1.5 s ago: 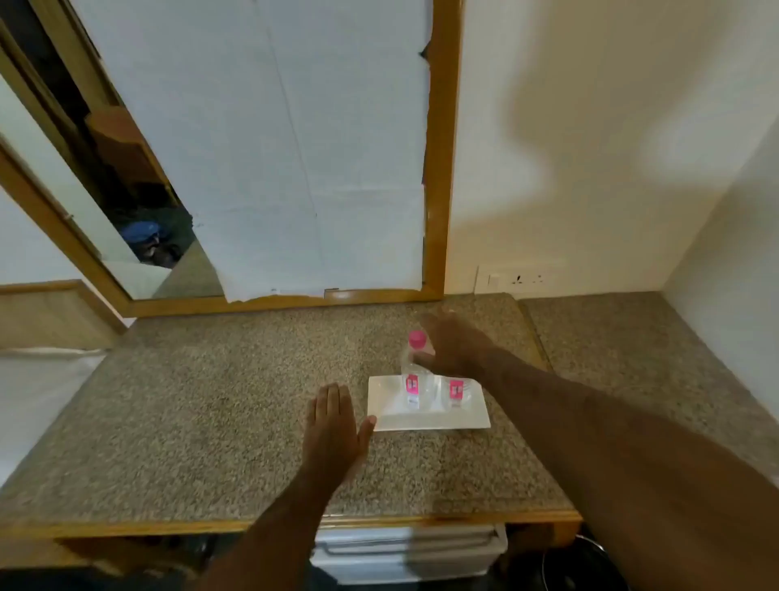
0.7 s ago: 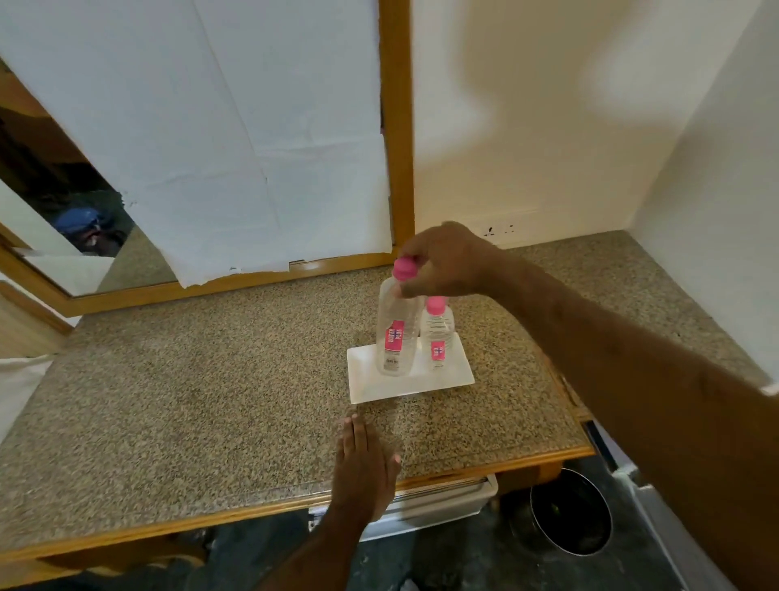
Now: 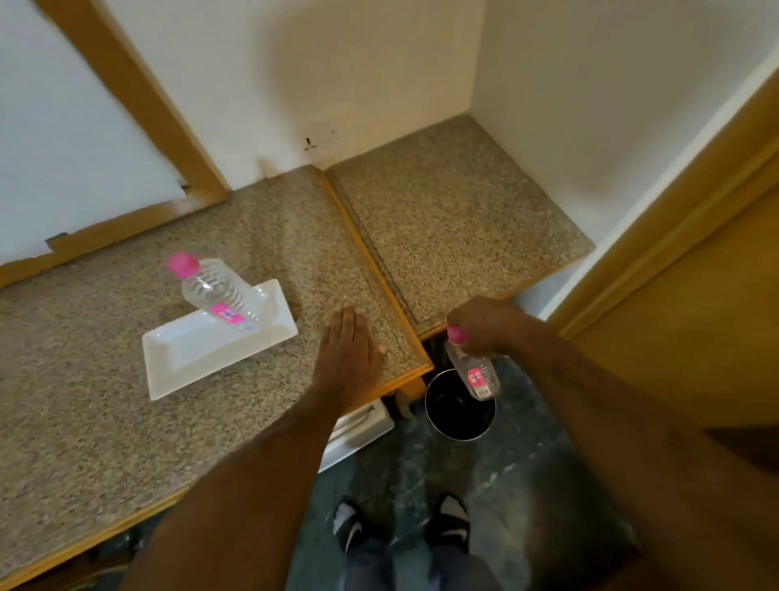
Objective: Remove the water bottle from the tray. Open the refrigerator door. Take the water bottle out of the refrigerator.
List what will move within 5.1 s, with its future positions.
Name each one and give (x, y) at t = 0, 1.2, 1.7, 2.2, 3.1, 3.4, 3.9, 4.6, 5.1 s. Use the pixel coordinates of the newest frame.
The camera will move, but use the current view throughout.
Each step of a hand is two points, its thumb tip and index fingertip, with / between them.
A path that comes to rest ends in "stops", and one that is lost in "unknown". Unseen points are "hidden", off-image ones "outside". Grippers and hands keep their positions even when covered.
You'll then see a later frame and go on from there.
clear water bottle with pink cap: (472, 366) hidden hidden (460, 429) stops
white mini refrigerator door: (353, 439) (353, 439) (353, 439) (302, 460) (302, 459) (307, 460) (325, 478) (377, 523) (409, 495)
left hand: (377, 346)/(355, 317) (367, 355)/(350, 328) (232, 539)/(214, 511) (239, 517)/(228, 496) (223, 519)/(226, 493) (224, 533)/(231, 506) (266, 570)/(257, 551) (305, 543)/(304, 524) (330, 501)/(334, 486)
right hand: (462, 343)/(462, 338) (426, 445)/(427, 453) (281, 496)/(288, 481) (274, 484)/(274, 464) (276, 483)/(279, 461) (280, 491)/(279, 468) (293, 526)/(296, 501) (353, 555)/(365, 541) (410, 547)/(408, 538)

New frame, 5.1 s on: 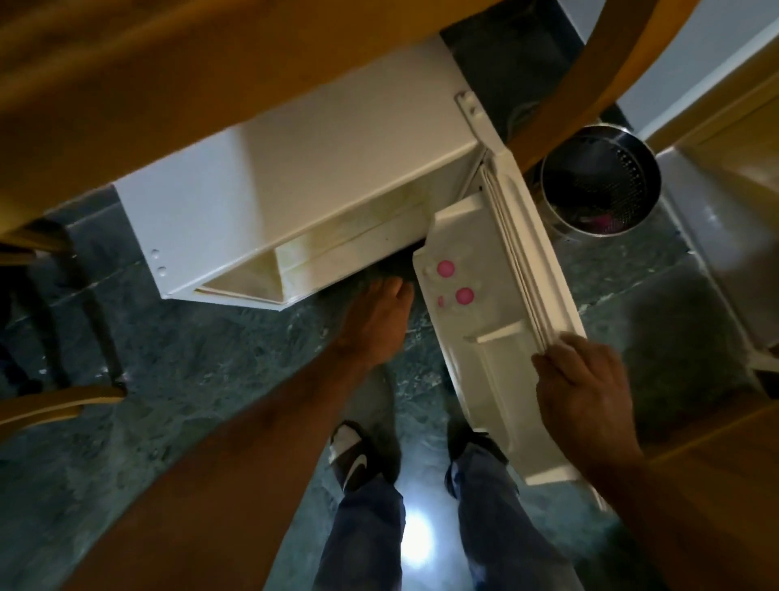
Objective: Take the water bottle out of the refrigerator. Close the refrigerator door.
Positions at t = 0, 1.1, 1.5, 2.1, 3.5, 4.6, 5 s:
white mini refrigerator door: (529, 305) (586, 315) (586, 315) (586, 315) (404, 313) (347, 249) (341, 273)
clear water bottle with pink cap: (443, 273) (463, 280) (457, 280) (508, 267) (236, 403) (191, 360) (198, 351)
clear water bottle with pink cap: (459, 299) (483, 298) (480, 299) (725, 271) (438, 337) (373, 288) (358, 290)
left hand: (396, 312)/(400, 292) (454, 276)/(468, 272) (453, 286)/(465, 269) (517, 292)/(512, 248) (230, 422)/(195, 394) (189, 371)/(159, 355) (181, 349)/(154, 335)
right hand: (551, 373)/(545, 361) (459, 306)/(499, 282) (472, 306)/(479, 284) (721, 300)/(737, 231) (428, 326)/(417, 265) (360, 278)/(361, 213) (353, 275)/(329, 248)

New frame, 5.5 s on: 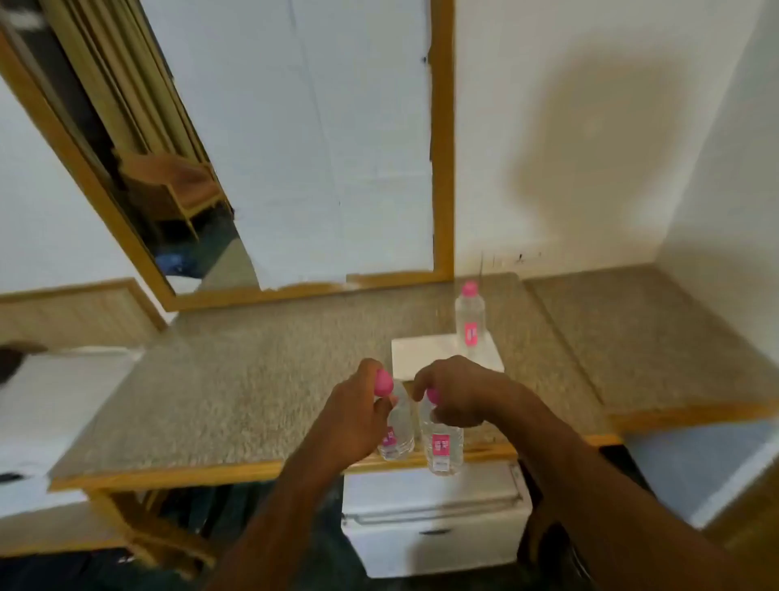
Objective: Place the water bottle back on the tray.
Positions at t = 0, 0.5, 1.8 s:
clear water bottle with pink cap: (393, 420) (390, 298) (411, 317)
clear water bottle with pink cap: (441, 434) (427, 295) (437, 317)
left hand: (394, 390)/(389, 376) (395, 268)/(389, 255) (414, 303)/(413, 292)
right hand: (435, 403)/(419, 391) (421, 274)/(421, 257) (436, 302)/(429, 292)

